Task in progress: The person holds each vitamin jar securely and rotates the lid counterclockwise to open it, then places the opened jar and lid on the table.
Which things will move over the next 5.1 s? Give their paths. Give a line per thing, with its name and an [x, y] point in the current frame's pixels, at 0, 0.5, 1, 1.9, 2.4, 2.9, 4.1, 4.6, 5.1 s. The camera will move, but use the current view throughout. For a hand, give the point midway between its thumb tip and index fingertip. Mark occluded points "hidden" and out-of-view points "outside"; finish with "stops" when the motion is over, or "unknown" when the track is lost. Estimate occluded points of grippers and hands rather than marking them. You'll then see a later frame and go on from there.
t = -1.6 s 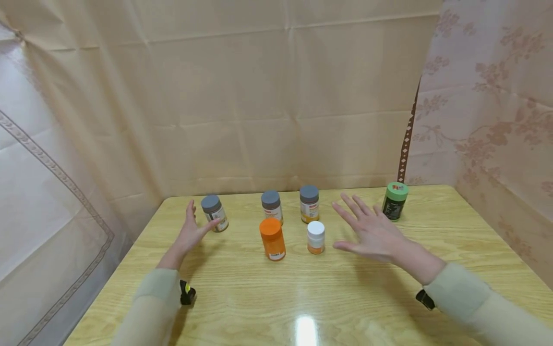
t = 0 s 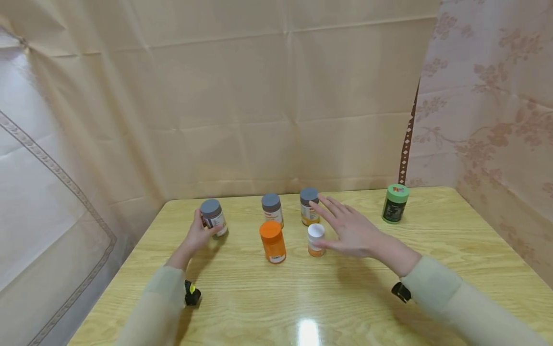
gray vitamin jar with white and yellow label: [216, 223] [222, 222] [231, 222] [248, 228] [251, 231] stops
gray lid with orange inner rim: [211, 208] [220, 206] [242, 205] [270, 220] [276, 223] stops
left hand: [216, 216] [224, 216] [238, 217] [257, 230] [261, 232] stops
right hand: [313, 222] [304, 212] [299, 206] [277, 212] [274, 223] [274, 225] [274, 218] [276, 226] [276, 223]

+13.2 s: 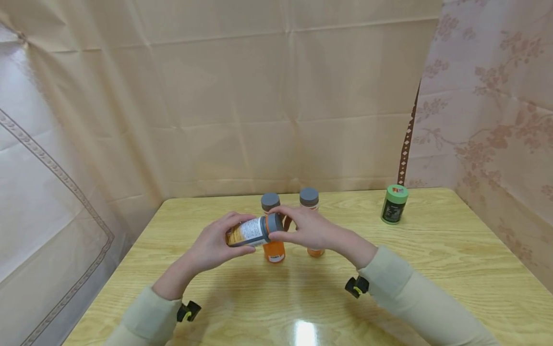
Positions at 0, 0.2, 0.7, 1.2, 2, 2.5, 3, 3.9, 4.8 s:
gray vitamin jar with white and yellow label: [246, 233] [246, 232] [245, 231] [247, 232] [244, 231] [233, 229] [220, 227] [204, 228] [205, 231]
gray lid with orange inner rim: [274, 226] [274, 226] [273, 225] [274, 226] [277, 223] [277, 220] [274, 222] [249, 238] [220, 261]
left hand: [257, 235] [257, 234] [256, 233] [258, 235] [253, 234] [240, 231] [226, 229] [208, 227] [206, 227]
right hand: [270, 225] [270, 227] [271, 228] [269, 224] [271, 225] [271, 223] [266, 224] [246, 240] [219, 262]

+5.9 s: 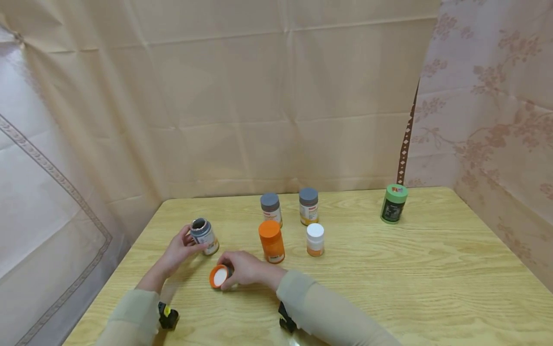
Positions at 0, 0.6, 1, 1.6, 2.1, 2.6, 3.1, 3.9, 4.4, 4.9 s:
left hand: [205, 234] [205, 234] [205, 234] [196, 232] [193, 227] [210, 224] [239, 229] [263, 233] [270, 236] [273, 237]
right hand: [220, 278] [223, 276] [223, 271] [224, 259] [235, 250] [265, 237] [294, 227] [330, 222] [344, 229] [357, 235]

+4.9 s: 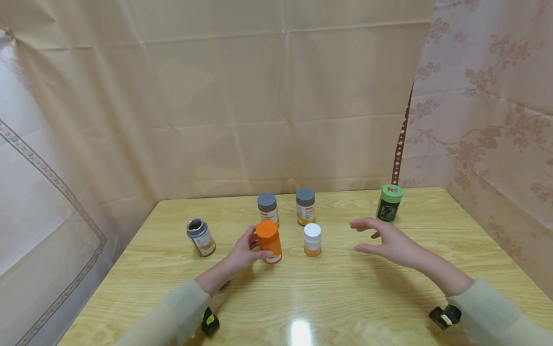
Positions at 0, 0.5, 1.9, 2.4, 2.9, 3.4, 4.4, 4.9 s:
orange vitamin jar with orange lid: [269, 242] [269, 240] [280, 233] [287, 235] [290, 235] [289, 234] [292, 240] [292, 241]
left hand: [271, 238] [271, 234] [283, 234] [291, 236] [290, 238] stops
right hand: [353, 234] [350, 231] [304, 223] [299, 230] stops

